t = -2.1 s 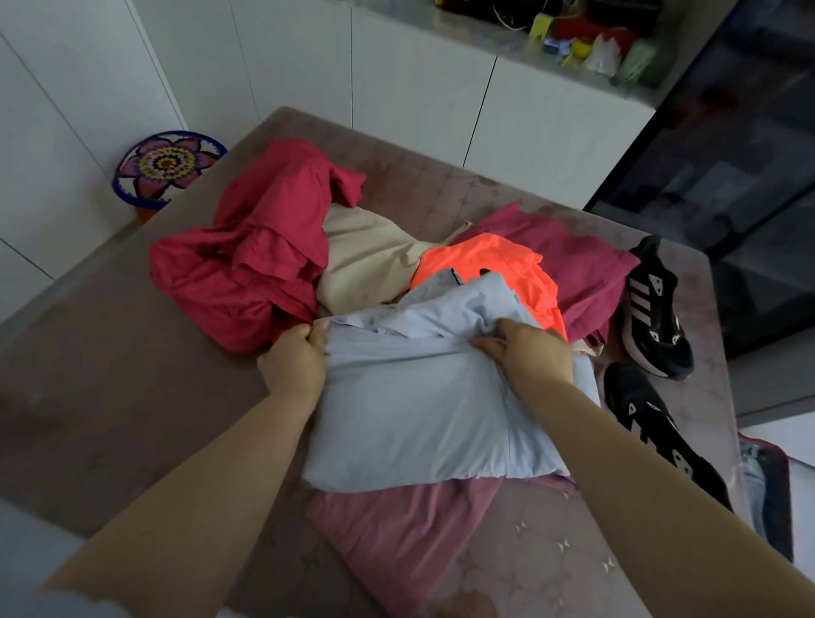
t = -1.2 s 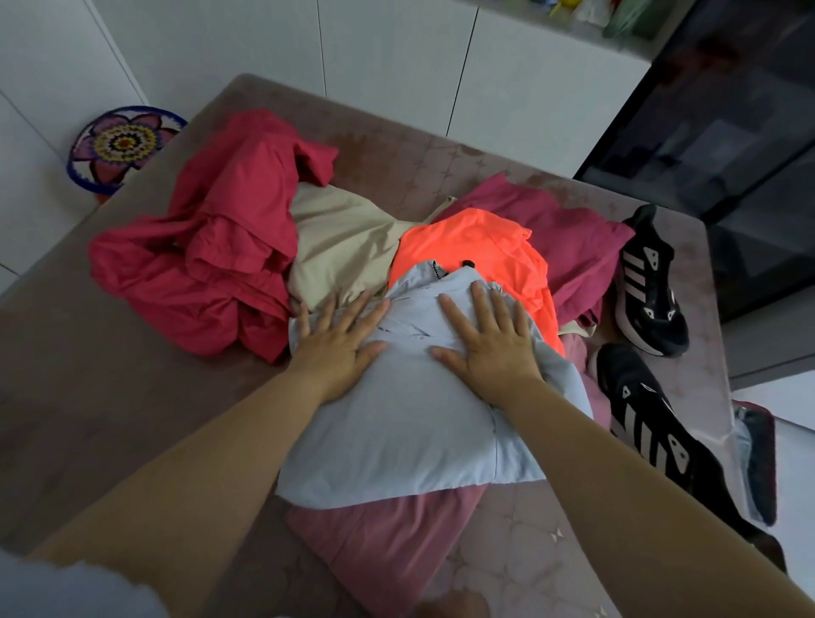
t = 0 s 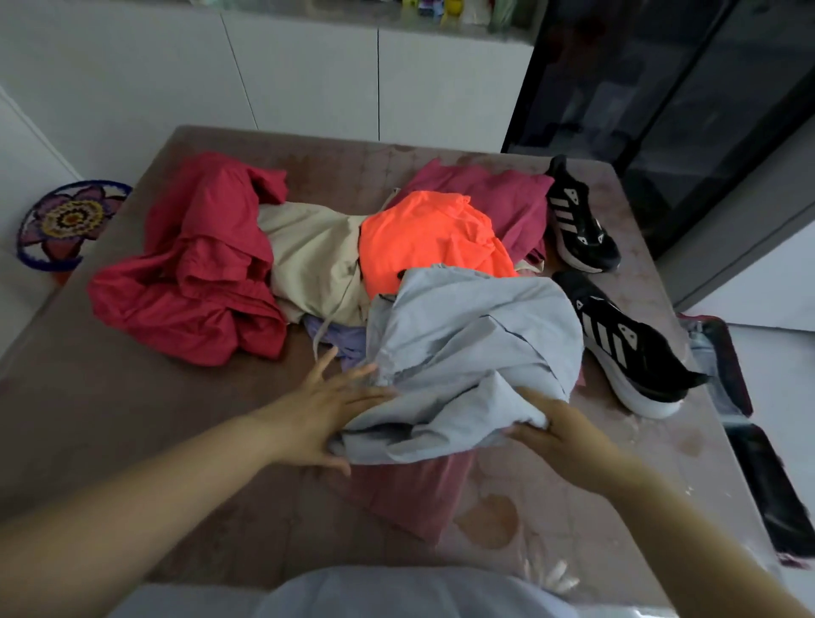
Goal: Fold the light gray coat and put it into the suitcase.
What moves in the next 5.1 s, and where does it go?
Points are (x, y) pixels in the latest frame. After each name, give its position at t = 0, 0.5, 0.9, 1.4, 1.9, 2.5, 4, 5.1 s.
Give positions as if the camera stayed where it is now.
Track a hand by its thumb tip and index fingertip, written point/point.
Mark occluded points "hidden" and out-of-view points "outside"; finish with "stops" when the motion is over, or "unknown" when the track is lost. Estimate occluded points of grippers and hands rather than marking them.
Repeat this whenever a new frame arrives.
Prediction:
light gray coat: (469, 363) (571, 477) (537, 443) (542, 429) (528, 444) (526, 439) (612, 490) (539, 477)
left hand: (355, 470)/(395, 391) (474, 503)/(469, 514) (475, 386)/(472, 390) (541, 396)/(539, 360) (521, 427)/(492, 394) (459, 440)/(426, 401) (650, 552)/(633, 489) (548, 491)/(491, 436)
right hand: (496, 416)/(491, 419) (685, 617)/(660, 529) (609, 389)/(613, 402) (605, 384)/(594, 363) (577, 415)/(549, 369) (560, 410)/(581, 366) (695, 498)/(669, 417) (542, 456)/(523, 404)

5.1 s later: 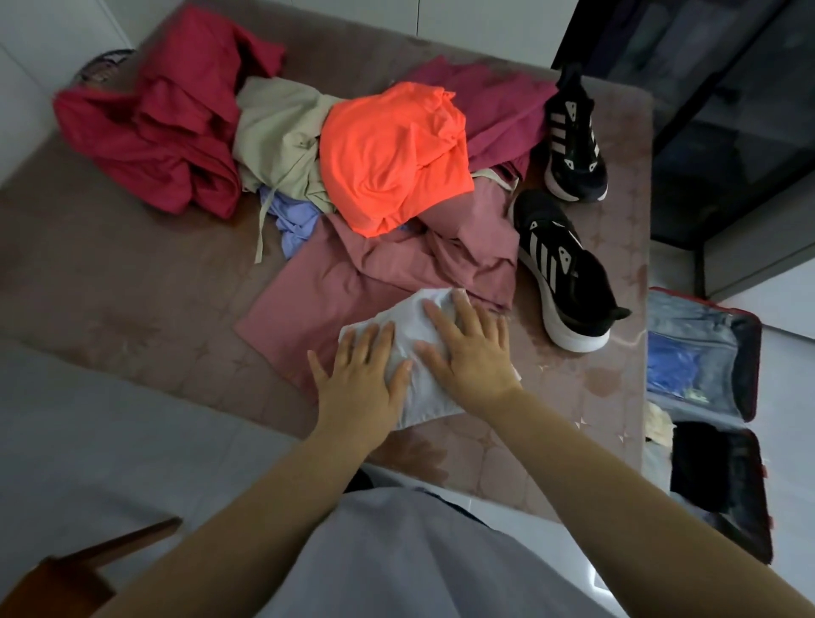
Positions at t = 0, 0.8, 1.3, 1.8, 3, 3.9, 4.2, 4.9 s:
light gray coat: (414, 359) (420, 366) (413, 365) (448, 434) outside (794, 489) (721, 445) (706, 446)
left hand: (407, 365)/(388, 319) (413, 374)/(406, 334) (382, 370)/(328, 357) (432, 421)/(409, 411) outside/(788, 549) (778, 477)/(757, 474) (718, 441)/(691, 428) (692, 461)/(698, 425)
right hand: (417, 338)/(425, 296) (420, 361)/(423, 318) (438, 356)/(492, 346) (470, 439)/(499, 444) outside outside (751, 448)/(741, 448) (715, 455)/(708, 428)

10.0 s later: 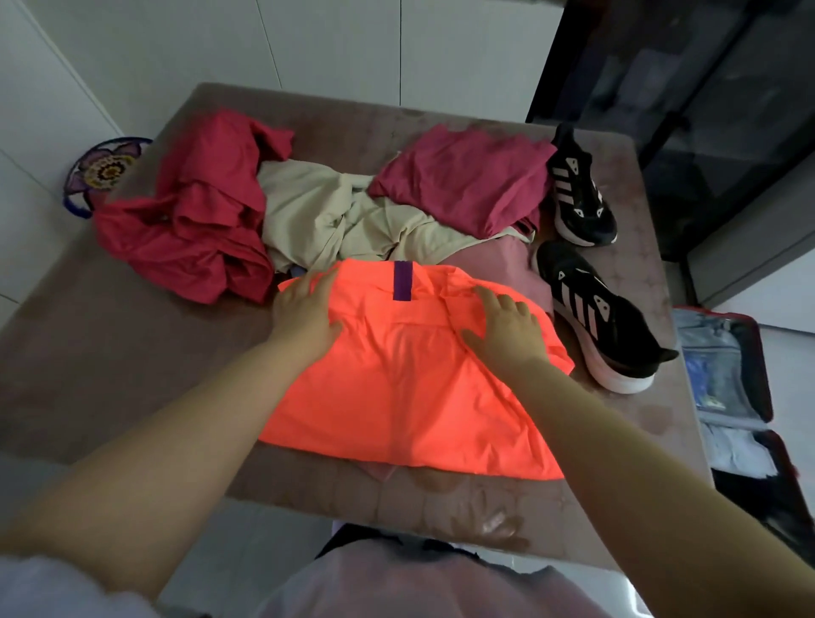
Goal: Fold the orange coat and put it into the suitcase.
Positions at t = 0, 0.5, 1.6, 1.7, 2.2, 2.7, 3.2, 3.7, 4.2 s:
orange hooded coat: (407, 372) (396, 388) (410, 278) (410, 262) (405, 292) (398, 296) (397, 300) (398, 261) (403, 282)
left hand: (339, 318)/(331, 263) (304, 360)/(304, 348) (351, 157)/(339, 158) (346, 106)/(340, 95) (328, 314)/(361, 266) (368, 203)/(380, 202) (349, 259)/(359, 260) (320, 85)/(322, 53) (367, 262)/(378, 183)
right hand: (465, 327)/(481, 285) (490, 414)/(487, 399) (531, 200)/(537, 203) (541, 144)/(546, 142) (428, 425)/(400, 392) (414, 305)/(419, 282) (410, 301)/(407, 255) (508, 120)/(516, 109) (478, 232)/(474, 223)

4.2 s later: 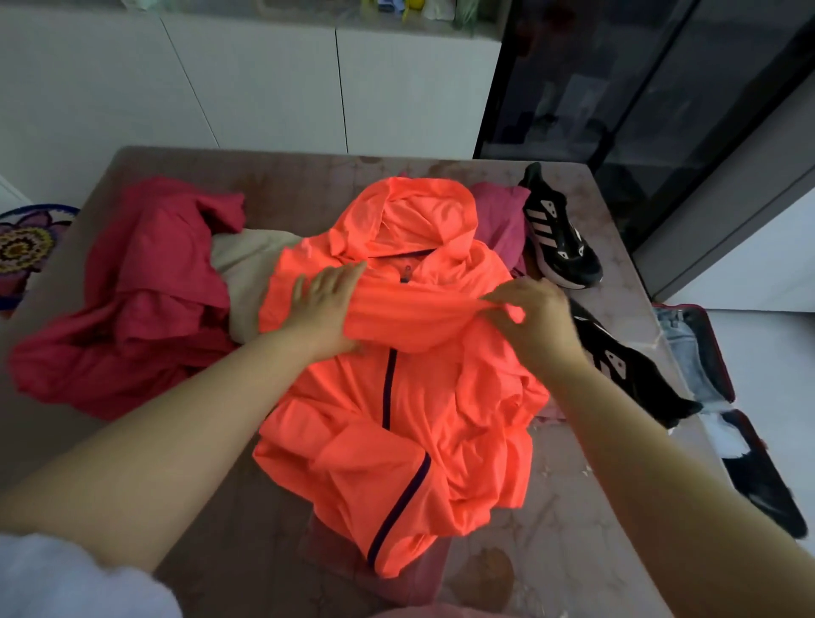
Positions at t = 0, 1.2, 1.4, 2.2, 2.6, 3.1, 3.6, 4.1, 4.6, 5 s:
orange hooded coat: (407, 370) (424, 379) (406, 375) (402, 379) (416, 374) (400, 361) (387, 363) (384, 373) (388, 419) (404, 416)
left hand: (359, 348)/(360, 259) (476, 343)/(468, 343) (330, 300)/(329, 303) (352, 330)/(364, 291) (413, 329)/(412, 317) (185, 223)/(194, 224) (238, 317)/(254, 293) (271, 465)/(283, 450) (232, 507)/(234, 514) (216, 526)/(210, 490)
right hand: (487, 312)/(480, 300) (538, 323)/(531, 310) (530, 359)/(544, 311) (524, 329)/(519, 324) (753, 364)/(752, 371) (498, 370)/(500, 316) (382, 391)/(380, 371) (426, 546)/(445, 493) (517, 505)/(505, 508) (505, 495)/(494, 469)

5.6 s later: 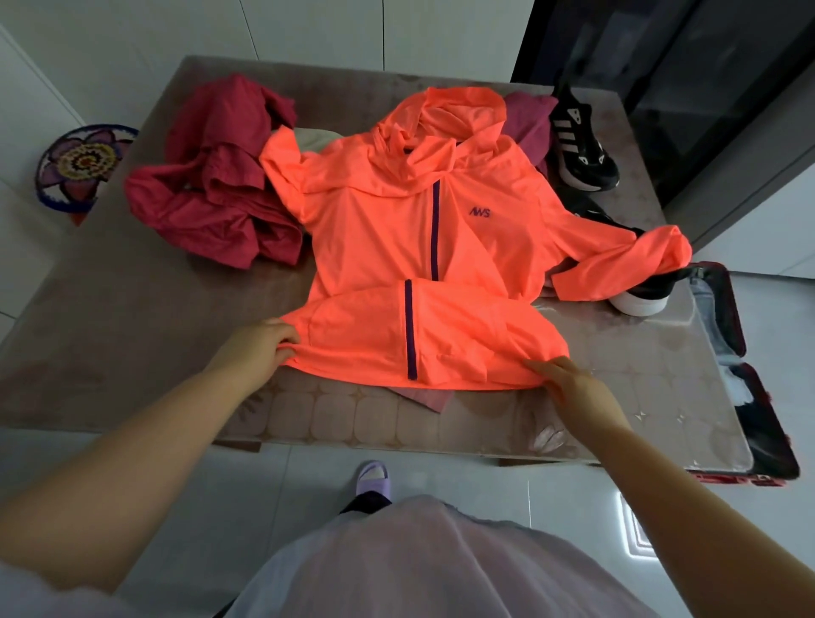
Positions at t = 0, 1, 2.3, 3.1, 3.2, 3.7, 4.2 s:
orange hooded coat: (430, 248) (433, 285) (429, 267) stops
left hand: (288, 354)/(294, 343) (346, 350)/(351, 326) (321, 173)/(331, 132) (350, 196)/(340, 177) (353, 184)/(335, 176) (321, 136)/(302, 134) (393, 217)/(398, 192)
right hand: (550, 388)/(527, 365) (445, 433)/(435, 370) (408, 165)/(414, 121) (543, 185)/(544, 203) (550, 188)/(544, 201) (550, 187)/(547, 195) (523, 207)/(524, 199)

